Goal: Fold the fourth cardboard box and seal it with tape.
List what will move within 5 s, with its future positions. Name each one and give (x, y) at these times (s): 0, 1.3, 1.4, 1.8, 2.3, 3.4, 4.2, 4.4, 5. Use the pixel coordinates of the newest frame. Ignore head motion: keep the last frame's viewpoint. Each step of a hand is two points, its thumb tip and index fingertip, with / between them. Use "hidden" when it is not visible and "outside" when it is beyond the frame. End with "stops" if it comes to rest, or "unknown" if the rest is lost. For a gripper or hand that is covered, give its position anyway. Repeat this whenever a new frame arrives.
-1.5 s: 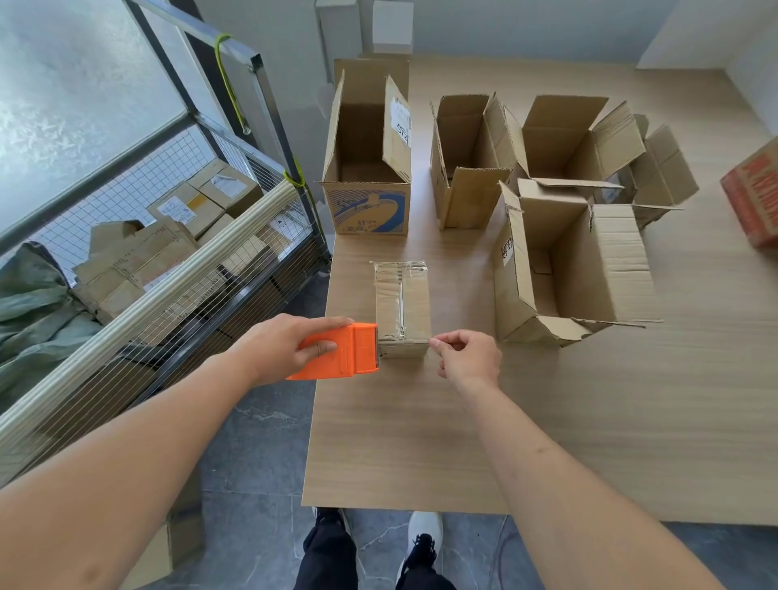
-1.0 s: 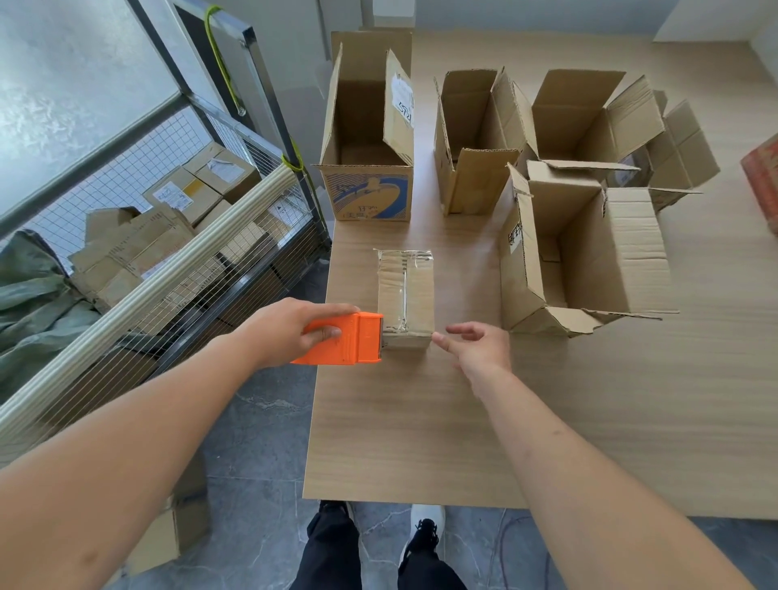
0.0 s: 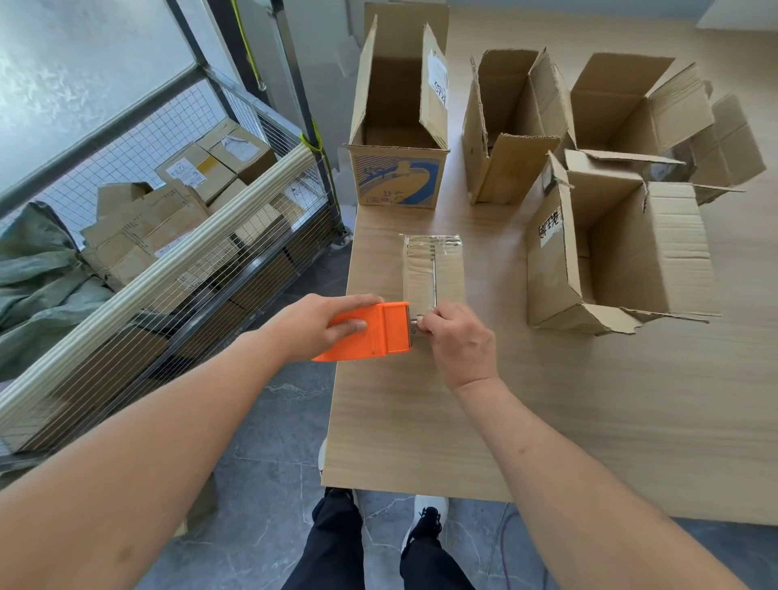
orange tape dispenser: (370, 332) (380, 333) (381, 332) (379, 327) (374, 330) (427, 366) (443, 393) stops
small taped cardboard box: (434, 282) (433, 282) (433, 283) (431, 281) (433, 282) (491, 336) stops
left hand: (363, 322)/(380, 296) (389, 317)/(379, 318) (387, 315)/(378, 317) (375, 310)/(374, 311) (359, 330)/(362, 293) (415, 376)/(408, 333) (466, 384)/(476, 369) (467, 386)/(479, 371) (446, 382)/(472, 368)
right hand: (433, 337)/(432, 338) (412, 320)/(415, 325) (413, 323)/(413, 328) (408, 330)/(413, 331) (434, 328)/(435, 307) (446, 397)/(457, 358) (506, 381)/(518, 367) (513, 377)/(523, 359) (524, 382)/(515, 362)

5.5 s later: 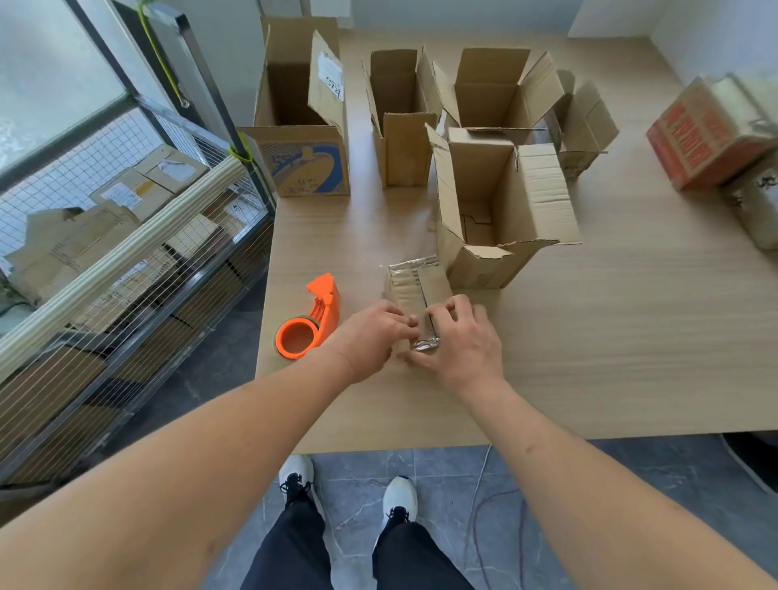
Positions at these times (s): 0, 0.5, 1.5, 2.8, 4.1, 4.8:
small taped cardboard box: (419, 302) (407, 339) (408, 326) (386, 326) hidden outside
left hand: (388, 342)/(421, 328) (370, 340)/(395, 327) (377, 374)/(385, 345) (338, 332)/(337, 296) (664, 177)/(700, 36) outside
right hand: (404, 351)/(435, 325) (447, 348)/(427, 330) (419, 380)/(409, 348) (364, 346)/(382, 303) (722, 274)/outside outside

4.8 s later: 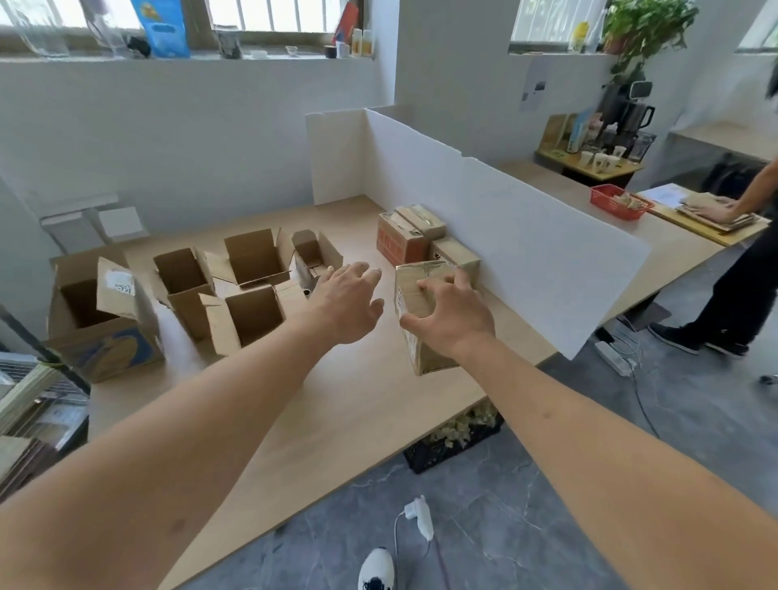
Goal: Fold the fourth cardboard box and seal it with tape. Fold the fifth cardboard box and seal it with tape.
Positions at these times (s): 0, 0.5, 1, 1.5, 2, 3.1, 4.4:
small taped cardboard box: (430, 314) (450, 278) (452, 272) (432, 271) stops
medium brown cardboard box with notched flaps: (253, 321) (253, 321) (253, 321) (253, 321) (253, 321) (264, 323) (237, 357)
left hand: (383, 298)/(377, 267) (416, 256)/(410, 245) (430, 254)/(420, 249) (420, 270)/(409, 265) (420, 274)/(409, 269) (282, 338)/(270, 330) (153, 366)/(147, 354)
right hand: (400, 315)/(420, 282) (429, 267)/(441, 250) (446, 263)/(447, 251) (430, 267)/(429, 257) (427, 267)/(429, 261) (309, 338)/(297, 329) (171, 384)/(173, 366)

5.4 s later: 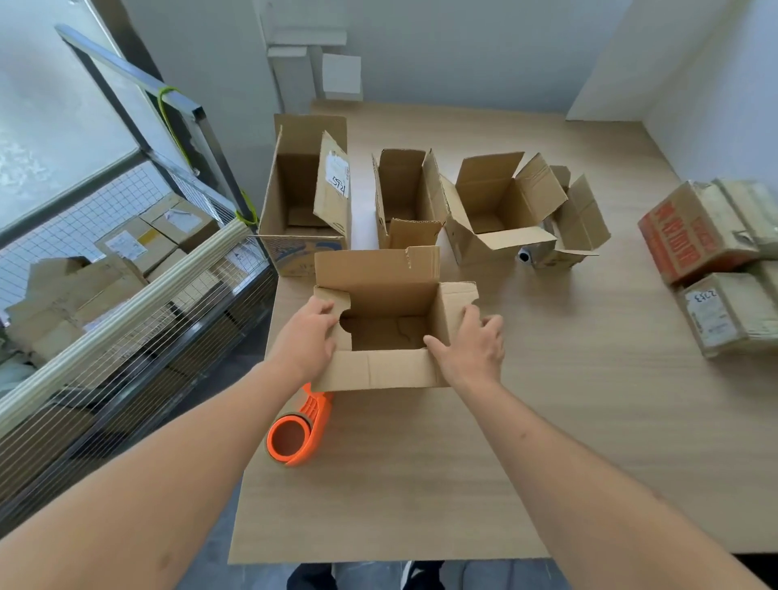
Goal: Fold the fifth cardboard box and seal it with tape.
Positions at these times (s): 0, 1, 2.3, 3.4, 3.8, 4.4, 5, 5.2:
orange tape dispenser: (301, 426) (301, 426) (301, 426) (307, 411) (306, 416) (303, 347) (328, 348) (328, 347)
medium brown cardboard box with notched flaps: (389, 321) (388, 317) (369, 313) (366, 317) (366, 318) (346, 351) stops
left hand: (331, 335)/(335, 309) (358, 292)/(357, 278) (324, 345)/(320, 299) (314, 442)/(294, 387) (286, 453)/(302, 396) (262, 380)/(308, 339) (293, 366)/(345, 342) (291, 365)/(345, 344)
right hand: (430, 337)/(466, 317) (415, 347)/(424, 336) (377, 330)/(409, 298) (375, 333)/(407, 302) (375, 333)/(406, 302) (351, 368)/(383, 327) (382, 336)/(372, 314) (377, 337)/(363, 315)

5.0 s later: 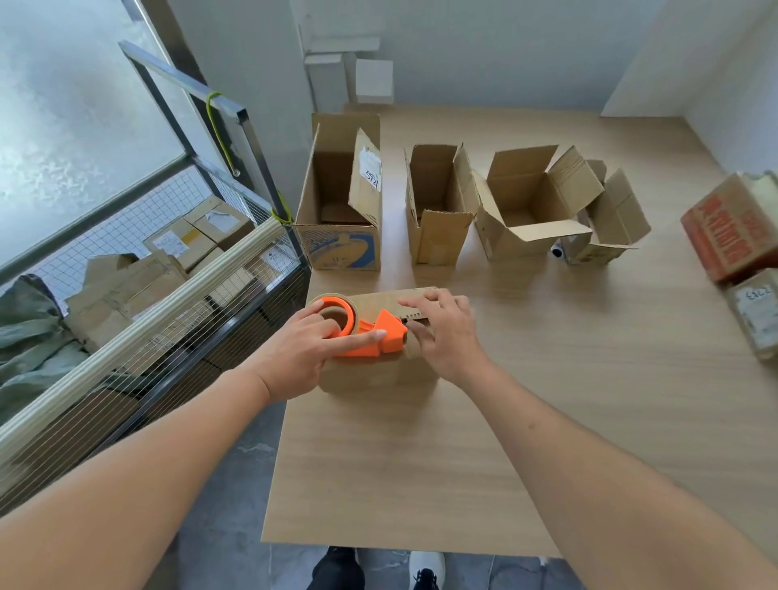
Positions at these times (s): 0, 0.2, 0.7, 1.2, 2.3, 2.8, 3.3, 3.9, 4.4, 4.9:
orange tape dispenser: (361, 331) (361, 329) (361, 332) (353, 334) (353, 325) (358, 323) (361, 327) (356, 323) (268, 319) (252, 340)
left hand: (327, 346)/(379, 322) (326, 345)/(378, 325) (346, 355)/(378, 324) (334, 346)/(364, 312) (348, 302)/(377, 287) (355, 301)/(379, 285) (355, 306)/(379, 291) (366, 312)/(387, 291) (282, 305)/(305, 288) (257, 327)/(280, 307)
right hand: (413, 321)/(404, 299) (409, 322)/(396, 300) (402, 322)/(397, 319) (405, 320)/(401, 317) (441, 311)/(438, 317) (462, 312)/(460, 315) (438, 315)/(454, 310) (420, 313)/(448, 298) stops

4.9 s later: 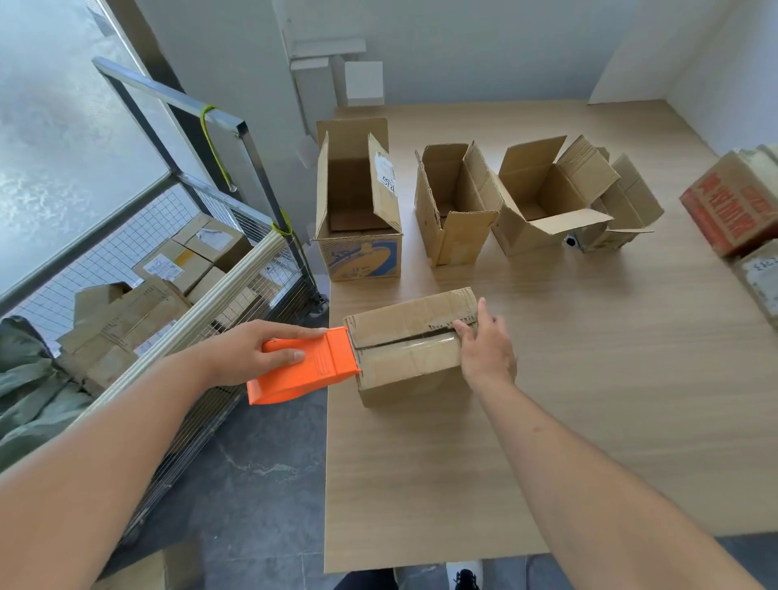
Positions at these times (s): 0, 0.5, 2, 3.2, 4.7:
orange tape dispenser: (304, 366) (322, 371) (349, 372) (322, 357) (396, 370)
medium brown cardboard box with notched flaps: (413, 346) (434, 345) (455, 340) (452, 333) (449, 379)
left hand: (306, 352)/(325, 328) (325, 356)/(342, 333) (366, 351)/(378, 332) (328, 338)/(334, 310) (361, 387)/(417, 368)
right hand: (461, 319)/(485, 298) (398, 332)/(449, 305) (380, 348)/(448, 300) (391, 380)/(433, 301) (424, 332)/(418, 326)

